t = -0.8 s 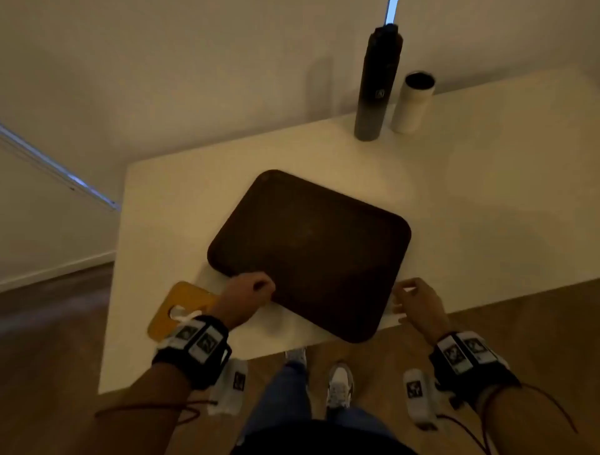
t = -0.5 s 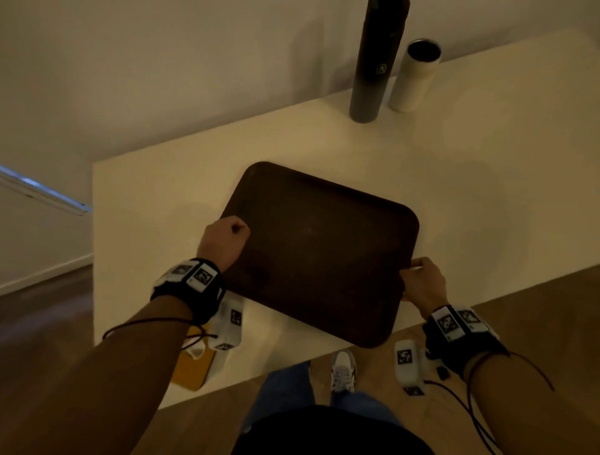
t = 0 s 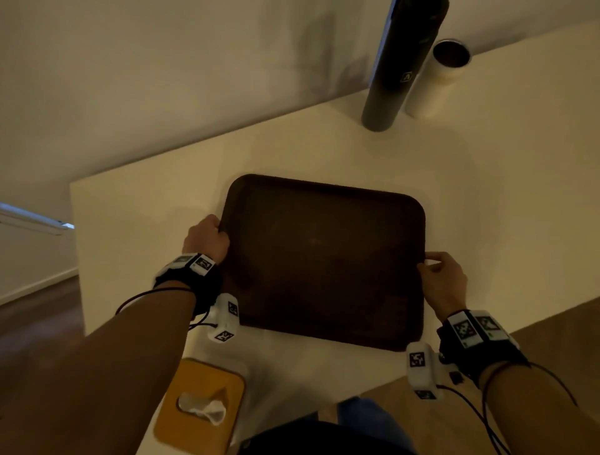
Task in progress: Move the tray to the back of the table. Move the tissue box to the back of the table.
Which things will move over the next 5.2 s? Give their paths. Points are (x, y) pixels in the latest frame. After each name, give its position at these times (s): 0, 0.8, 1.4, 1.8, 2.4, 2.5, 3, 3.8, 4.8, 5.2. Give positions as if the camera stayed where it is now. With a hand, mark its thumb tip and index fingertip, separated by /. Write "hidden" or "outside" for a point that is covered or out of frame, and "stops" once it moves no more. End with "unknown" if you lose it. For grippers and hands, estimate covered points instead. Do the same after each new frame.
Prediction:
dark brown tray: (321, 261) (281, 186) (279, 175) (278, 174) (285, 171) stops
tissue box with orange lid: (201, 407) (201, 407) (201, 407) (201, 407) (201, 407) (201, 407) (201, 410) (99, 265) (76, 183) (72, 183)
left hand: (221, 234)/(221, 231) (190, 204)/(185, 189) (188, 193)/(181, 180) (187, 191)/(181, 179) (163, 260)/(166, 265) (152, 288)/(156, 293) (154, 404)/(166, 407) (58, 252)/(79, 265) (45, 190)/(63, 206) (60, 208)/(62, 203)
right hand: (421, 264)/(421, 256) (374, 155)/(365, 143) (368, 143)/(360, 130) (370, 144)/(361, 131) (330, 214)/(326, 203) (311, 255)/(305, 247) (231, 376)/(230, 360) (128, 236)/(134, 244) (108, 155)/(119, 159) (104, 166)/(103, 164)

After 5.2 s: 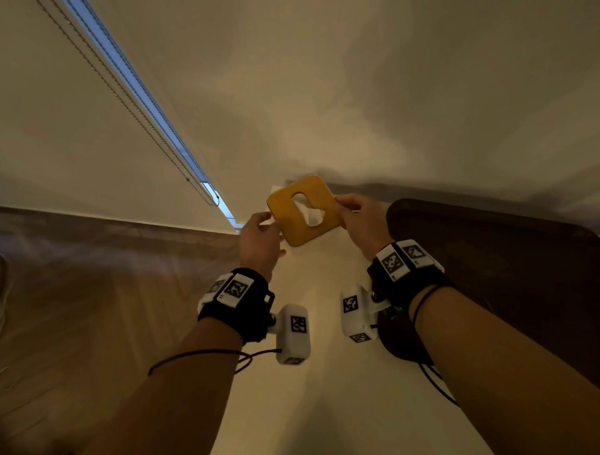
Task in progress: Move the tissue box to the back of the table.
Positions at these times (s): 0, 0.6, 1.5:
tissue box with orange lid: (306, 210) (300, 203) (297, 200)
left hand: (278, 223)/(273, 214) (268, 204)/(276, 190) (262, 198)/(270, 185)
right hand: (336, 204)/(331, 199) (326, 212)/(329, 204) (321, 212)/(326, 205)

